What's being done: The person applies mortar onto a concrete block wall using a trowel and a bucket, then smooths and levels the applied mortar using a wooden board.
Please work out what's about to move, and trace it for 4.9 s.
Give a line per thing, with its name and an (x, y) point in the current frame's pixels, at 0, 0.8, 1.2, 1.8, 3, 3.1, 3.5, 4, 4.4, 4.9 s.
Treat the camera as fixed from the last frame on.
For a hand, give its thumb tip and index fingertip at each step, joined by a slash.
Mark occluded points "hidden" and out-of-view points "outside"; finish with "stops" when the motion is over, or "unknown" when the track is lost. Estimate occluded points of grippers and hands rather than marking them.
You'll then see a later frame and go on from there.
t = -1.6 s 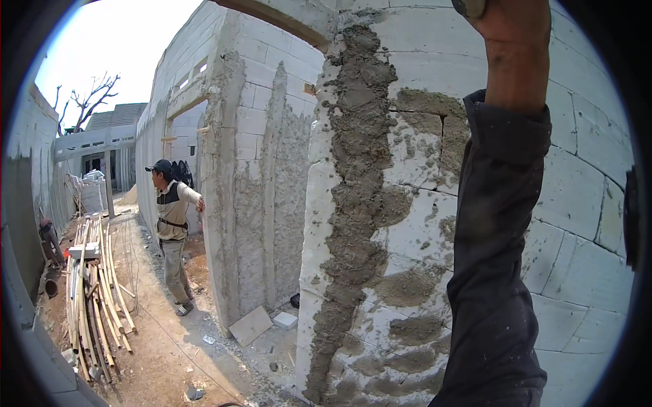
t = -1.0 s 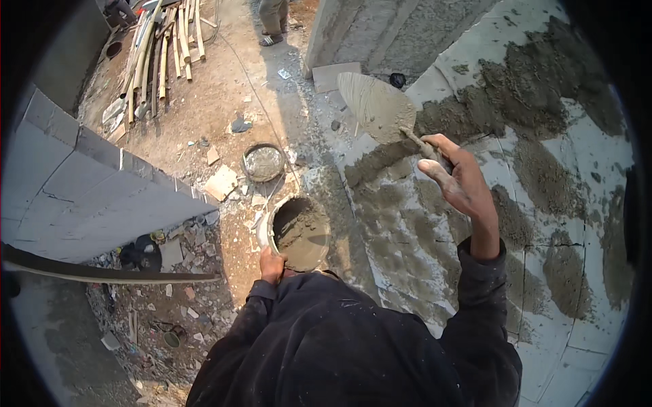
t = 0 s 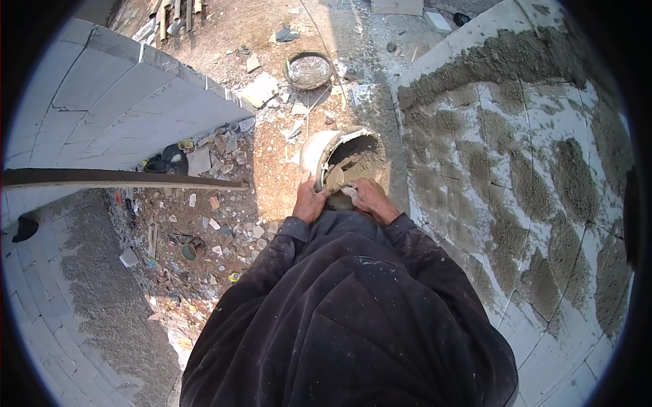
metal trowel: (337, 180) hidden hidden (473, 33) (359, 124) (368, 100) hidden hidden (417, 53) (357, 155)
white mortar bucket: (343, 165) hidden hidden (354, 115) (342, 127) (344, 115) (336, 117) (326, 118) (318, 120) (323, 156)
left hand: (327, 193)/(327, 177) (314, 108)/(314, 101) (317, 96)/(317, 89) (339, 140)/(335, 136) (326, 154)/(321, 144) (328, 142)/(323, 136) (337, 116)/(334, 110) (333, 114)/(331, 110) (292, 139)/(290, 134) (300, 171)/(305, 158)

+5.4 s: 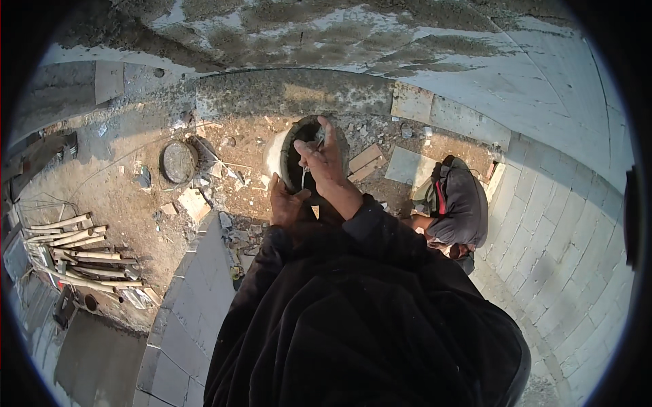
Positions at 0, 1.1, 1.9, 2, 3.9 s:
white mortar bucket: (304, 155) (336, 126) hidden hidden (329, 102)
long wooden board: (229, 365) (229, 365) (228, 386) (228, 392) hidden
left hand: (305, 190)/(298, 173) (302, 290)/(306, 290) (323, 296)/(324, 294) (327, 300)/(328, 300) (176, 69)/(187, 60)
right hand: (294, 145)/(318, 121) (303, 143)/(308, 145) outside/(221, 402) outside/(223, 405) unknown

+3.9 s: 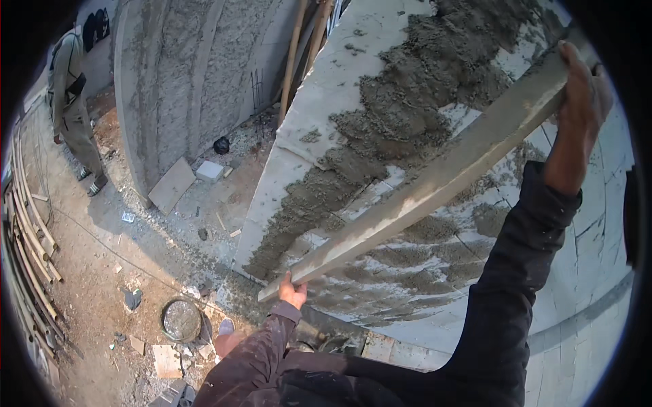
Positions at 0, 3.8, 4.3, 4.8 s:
long wooden board: (433, 183) (366, 203) (368, 202) (397, 135)
left hand: (278, 269)/(286, 268) (289, 231)/(295, 233) stops

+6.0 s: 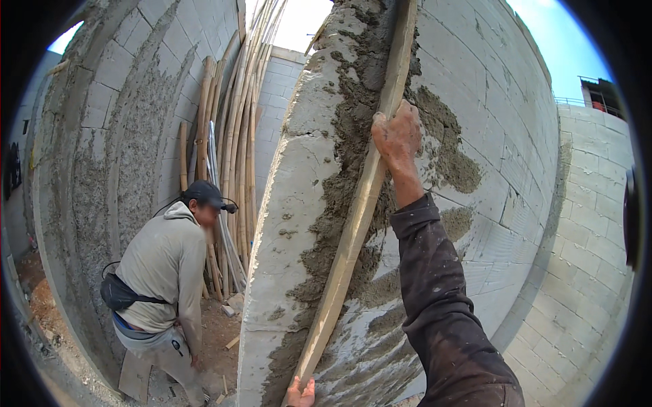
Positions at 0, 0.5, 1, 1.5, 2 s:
long wooden board: (365, 198) (354, 211) (370, 213) (348, 212) (368, 214)
left hand: (293, 377)/(299, 375) (280, 383)/(287, 380) (296, 371)/(301, 370) (278, 382)/(286, 382) (291, 376)/(297, 375)
right hand: (378, 117)/(396, 110) (366, 136)/(389, 124) (388, 105)/(407, 98) (363, 135)/(385, 123) (386, 128)/(402, 118)

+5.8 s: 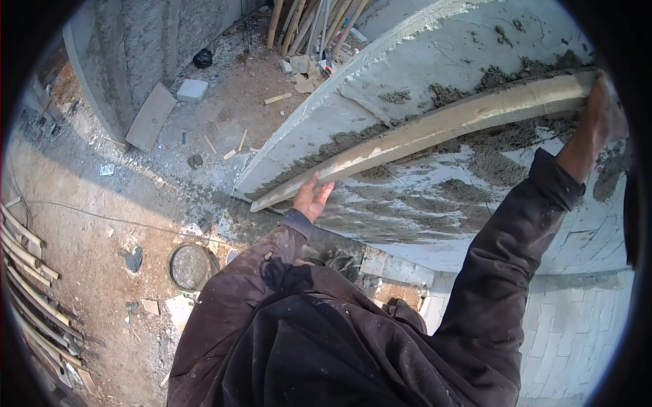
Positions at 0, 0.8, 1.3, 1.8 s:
long wooden board: (428, 132) (531, 164) (581, 229) outside
left hand: (313, 173)/(317, 173) (384, 192)/(388, 193) (376, 257)/(364, 230) (381, 349)/(358, 371)

